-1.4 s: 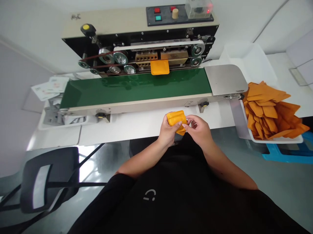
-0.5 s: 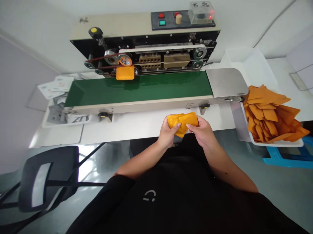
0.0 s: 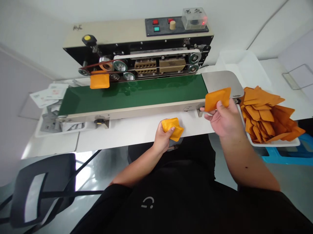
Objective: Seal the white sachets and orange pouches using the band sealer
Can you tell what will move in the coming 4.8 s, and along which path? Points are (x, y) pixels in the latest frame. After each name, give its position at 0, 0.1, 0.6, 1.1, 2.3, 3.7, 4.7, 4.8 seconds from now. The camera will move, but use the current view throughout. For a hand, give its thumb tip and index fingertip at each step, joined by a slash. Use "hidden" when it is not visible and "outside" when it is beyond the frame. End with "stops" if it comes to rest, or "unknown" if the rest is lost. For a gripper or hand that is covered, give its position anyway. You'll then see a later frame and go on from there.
small stack of orange pouches: (173, 128) (172, 128) (170, 126) (170, 125) (171, 126) (166, 121) (176, 126) (177, 128)
orange pouch: (218, 99) (221, 90) (208, 70) (197, 70) (56, 90) stops
orange pouch: hidden hidden hidden hidden (181, 129) (198, 67) (158, 77) (158, 77)
left hand: (175, 127)/(169, 122) (174, 127)/(168, 122) (172, 124)/(167, 120) (171, 123)/(166, 120) (171, 123)/(170, 121) (164, 118)/(163, 118) (177, 125)/(172, 122) (178, 127)/(172, 122)
right hand: (215, 101)/(218, 100) (219, 92)/(225, 89) (210, 75)/(210, 70) (203, 70)/(204, 68) (181, 132)/(185, 129) (205, 74)/(206, 69) (182, 129)/(182, 123) (180, 130)/(181, 126)

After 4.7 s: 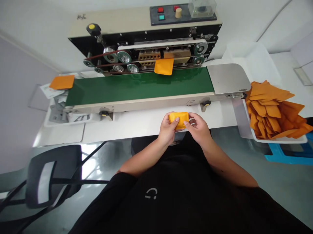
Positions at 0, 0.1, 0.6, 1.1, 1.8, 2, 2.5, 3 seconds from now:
small stack of orange pouches: (179, 120) (179, 121) (179, 125) (172, 121) (169, 120) (169, 120) (173, 119) (185, 121)
orange pouch: hidden hidden (182, 119) (192, 104) (204, 58) (199, 59) (64, 78) (64, 78)
left hand: (180, 117)/(175, 115) (180, 119)/(175, 115) (181, 123)/(177, 119) (173, 118)/(171, 116) (170, 116)/(168, 115) (170, 116)/(168, 115) (170, 113)/(171, 112) (183, 120)/(183, 117)
right hand: (184, 122)/(185, 116) (183, 123)/(184, 119) (186, 123)/(183, 121) (199, 106)/(200, 102) (215, 67)/(217, 60) (212, 65)/(214, 60) (194, 111)/(196, 103) (192, 115)/(186, 118)

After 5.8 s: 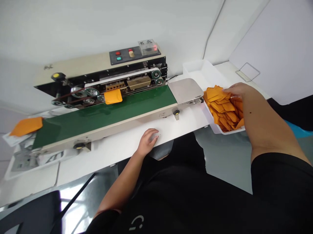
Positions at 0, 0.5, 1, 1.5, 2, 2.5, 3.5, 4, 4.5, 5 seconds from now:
fanned stack of orange pouches: hidden hidden (233, 91) (171, 127) (163, 130) (164, 129) (160, 128) (154, 130) stops
orange pouch: hidden hidden hidden hidden hidden hidden (168, 122) (170, 108) (160, 79) (156, 81)
left hand: (157, 136)/(159, 133) (157, 136)/(158, 133) (158, 134)/(159, 132) (170, 130)/(168, 122) (160, 132)/(161, 126) (161, 133)/(161, 126) (158, 132)/(159, 128) (152, 135)/(153, 130) stops

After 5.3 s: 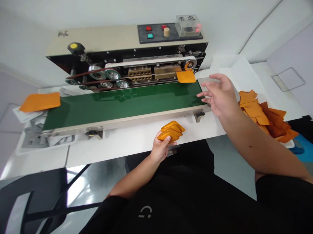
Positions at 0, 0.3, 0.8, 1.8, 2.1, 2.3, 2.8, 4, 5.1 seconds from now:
fanned stack of orange pouches: (171, 131) (173, 131) (178, 137) (171, 137) (171, 137) (170, 138) (168, 136) (176, 139) (171, 138)
orange pouch: hidden hidden (185, 124) (194, 131) (206, 116) (209, 99) hidden (48, 100) (48, 100)
orange pouch: hidden hidden hidden hidden hidden hidden hidden (186, 136) (194, 127)
left hand: (169, 136)/(168, 130) (171, 136)/(170, 130) (179, 141)/(177, 134) (172, 139)/(170, 134) (171, 139)/(170, 133) (171, 139)/(169, 134) (168, 138)/(167, 135) (180, 141)/(178, 134) (173, 139)/(170, 136)
right hand: (203, 83)/(209, 80) (191, 128)/(190, 120) (194, 131)/(192, 131) (195, 139)/(198, 128) (207, 124)/(208, 121) (210, 103)/(211, 104) unknown

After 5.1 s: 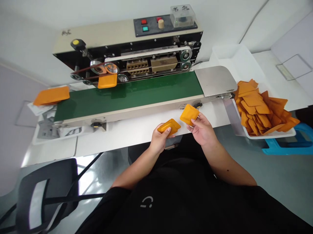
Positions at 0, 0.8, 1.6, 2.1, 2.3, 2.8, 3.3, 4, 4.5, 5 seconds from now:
orange pouch: (189, 115) (211, 83) (193, 65) (69, 91) stops
orange pouch: hidden hidden hidden hidden hidden (179, 124) (183, 116) (196, 62) (186, 62) (77, 86)
left hand: (170, 128)/(169, 126) (168, 126)/(166, 125) (166, 123)/(165, 123) (166, 124)/(165, 123) (169, 125)/(168, 123) (175, 128)/(172, 126) (172, 128)/(171, 124) (166, 124)/(164, 123) stops
right hand: (191, 119)/(193, 114) (208, 91)/(213, 86) (195, 70)/(197, 63) (201, 93)/(207, 81) (197, 117)/(199, 107) (186, 123)/(186, 125) (190, 115)/(190, 114) (205, 68)/(207, 63) (193, 64)/(198, 61) (193, 103)/(197, 97)

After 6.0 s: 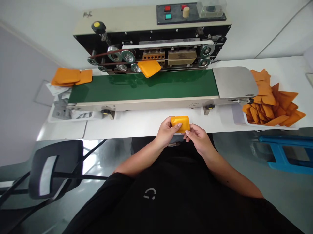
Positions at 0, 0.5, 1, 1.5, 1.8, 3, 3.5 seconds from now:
fanned stack of orange pouches: (180, 124) (187, 123) (198, 112) (228, 62) (217, 61) (165, 66) (165, 66)
left hand: (182, 124)/(178, 122) (179, 122)/(180, 122) (176, 122)/(178, 121) (176, 120)/(177, 120) (175, 120)/(176, 119) (179, 120)/(178, 120) (179, 122)/(178, 121)
right hand: (185, 131)/(183, 131) (190, 127)/(190, 131) (202, 116)/(203, 118) (232, 71)/(230, 67) (222, 68)/(220, 65) unknown

